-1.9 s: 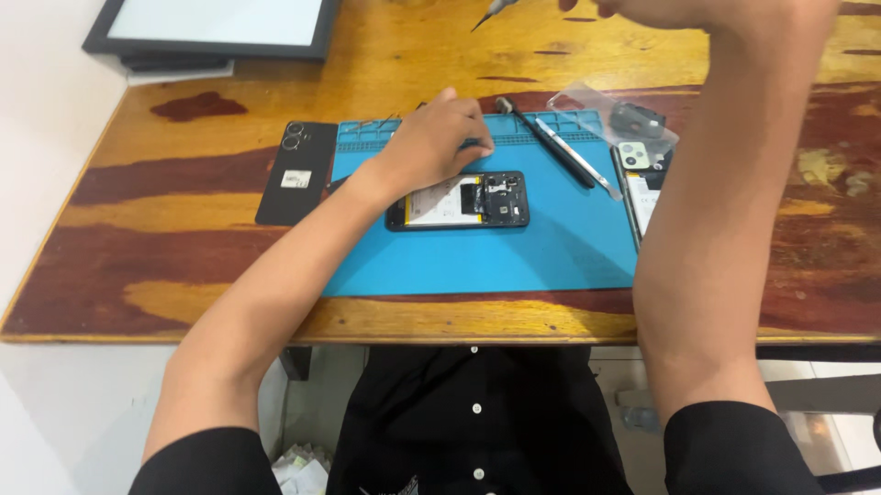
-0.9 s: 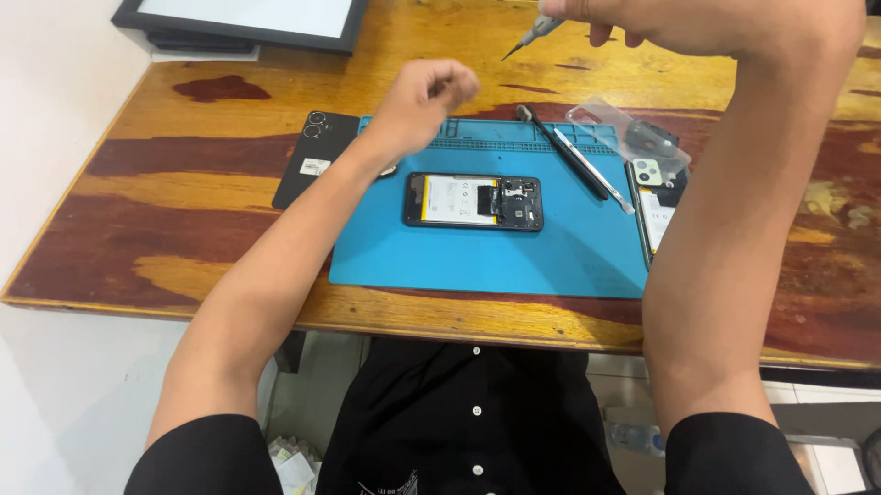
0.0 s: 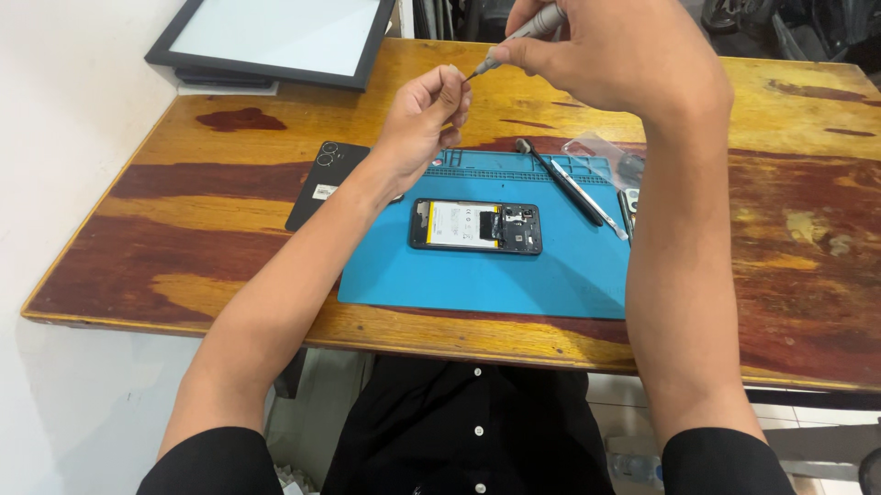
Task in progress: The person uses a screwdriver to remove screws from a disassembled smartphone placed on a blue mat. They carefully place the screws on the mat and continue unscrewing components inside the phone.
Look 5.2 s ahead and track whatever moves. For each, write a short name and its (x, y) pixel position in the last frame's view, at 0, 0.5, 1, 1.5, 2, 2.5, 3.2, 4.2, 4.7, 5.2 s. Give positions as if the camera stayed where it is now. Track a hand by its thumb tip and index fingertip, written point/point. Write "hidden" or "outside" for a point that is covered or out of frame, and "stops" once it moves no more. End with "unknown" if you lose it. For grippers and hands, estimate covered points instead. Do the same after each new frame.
silver precision screwdriver: (524, 36) (524, 37) (485, 77) (437, 172) (425, 182) (427, 189) hidden (426, 200) hidden hidden
left hand: (456, 74)/(466, 101) (461, 73)/(467, 101) (439, 129)/(433, 138) (423, 231)/(432, 238) (411, 236)/(427, 234) (408, 233)/(426, 234) (394, 225)/(418, 230) (401, 228)/(420, 208) (394, 223)/(415, 209) (376, 180)/(399, 171)
right hand: (505, 50)/(522, 38) (503, 45)/(525, 28) (464, 98)/(481, 74) (437, 197)/(442, 187) (427, 209)/(428, 196) (439, 210)/(417, 207) (428, 208)/(451, 183) (425, 204)/(439, 174) (422, 212)/(445, 188) (424, 215)/(439, 189)

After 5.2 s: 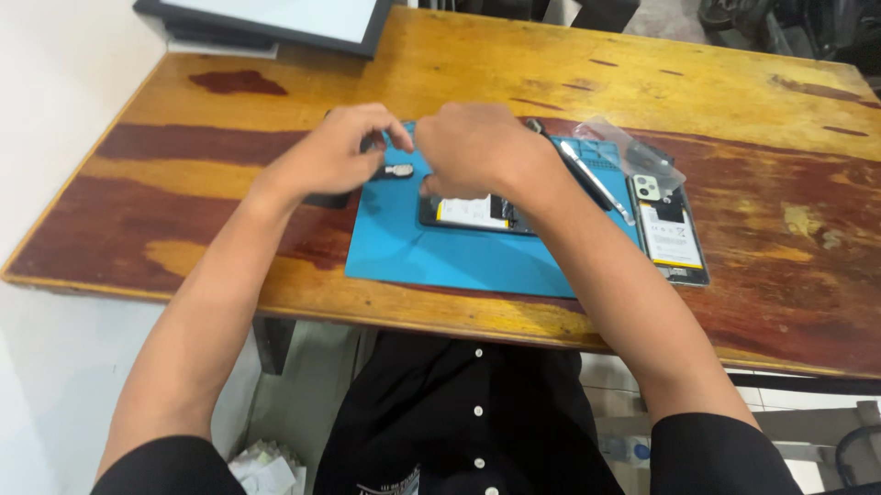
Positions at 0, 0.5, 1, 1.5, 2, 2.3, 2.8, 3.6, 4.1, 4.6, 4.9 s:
silver precision screwdriver: hidden hidden hidden (483, 108) (490, 133) stops
black picture frame with white panel: (268, 12) (268, 12) (268, 12) (268, 12) (268, 12) outside outside (513, 45) (483, 48) stops
stack of screen protector packs: hidden hidden hidden hidden hidden hidden (365, 9) (365, 9) (365, 9) outside outside
left hand: (382, 154)/(407, 146) (379, 153)/(406, 151) (378, 164)/(411, 159) (316, 32)/(306, 49) outside/(264, 31) outside/(255, 17) outside (413, 59)/(400, 71) (279, 6)/(286, 8) (308, 16)/(310, 9) (295, 9)/(302, 9)
right hand: (432, 192)/(448, 166) (436, 194)/(454, 173) (441, 197)/(455, 174) (482, 112)/(504, 108) (398, 55)/(435, 71) outside/(391, 5) outside (599, 70)/(599, 95) (509, 32)/(538, 41) outside/(380, 15) outside

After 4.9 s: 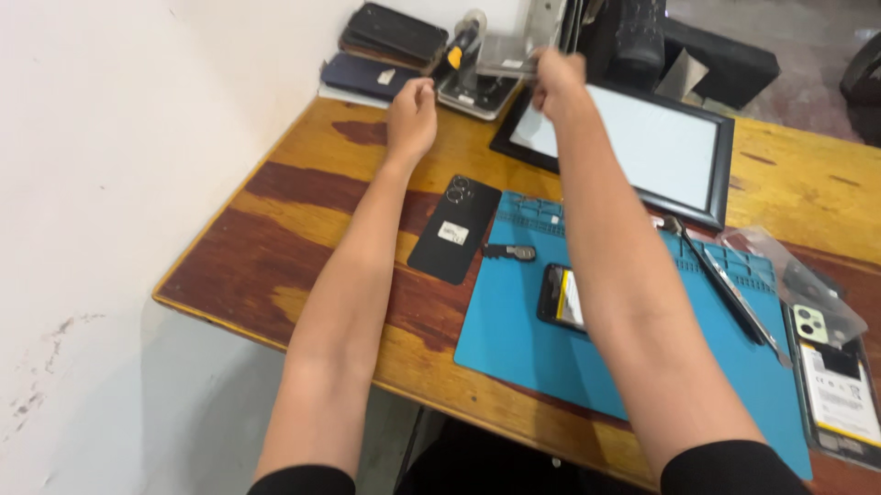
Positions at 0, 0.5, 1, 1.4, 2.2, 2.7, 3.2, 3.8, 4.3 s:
stack of screen protector packs: (498, 66) (491, 73) (535, 58) (523, 78) outside outside outside outside outside
left hand: (429, 81)/(434, 79) (449, 77)/(453, 108) (468, 44)/(478, 68) (515, 67)/(522, 84) (500, 75)/(508, 90) (477, 76)/(484, 90) (474, 80)/(478, 91) (472, 86)/(476, 95) (479, 109)/(478, 114)
right hand: (534, 50)/(537, 62) (520, 71)/(522, 72) (554, 45)/(547, 65) (541, 76)/(550, 68) outside outside outside outside outside

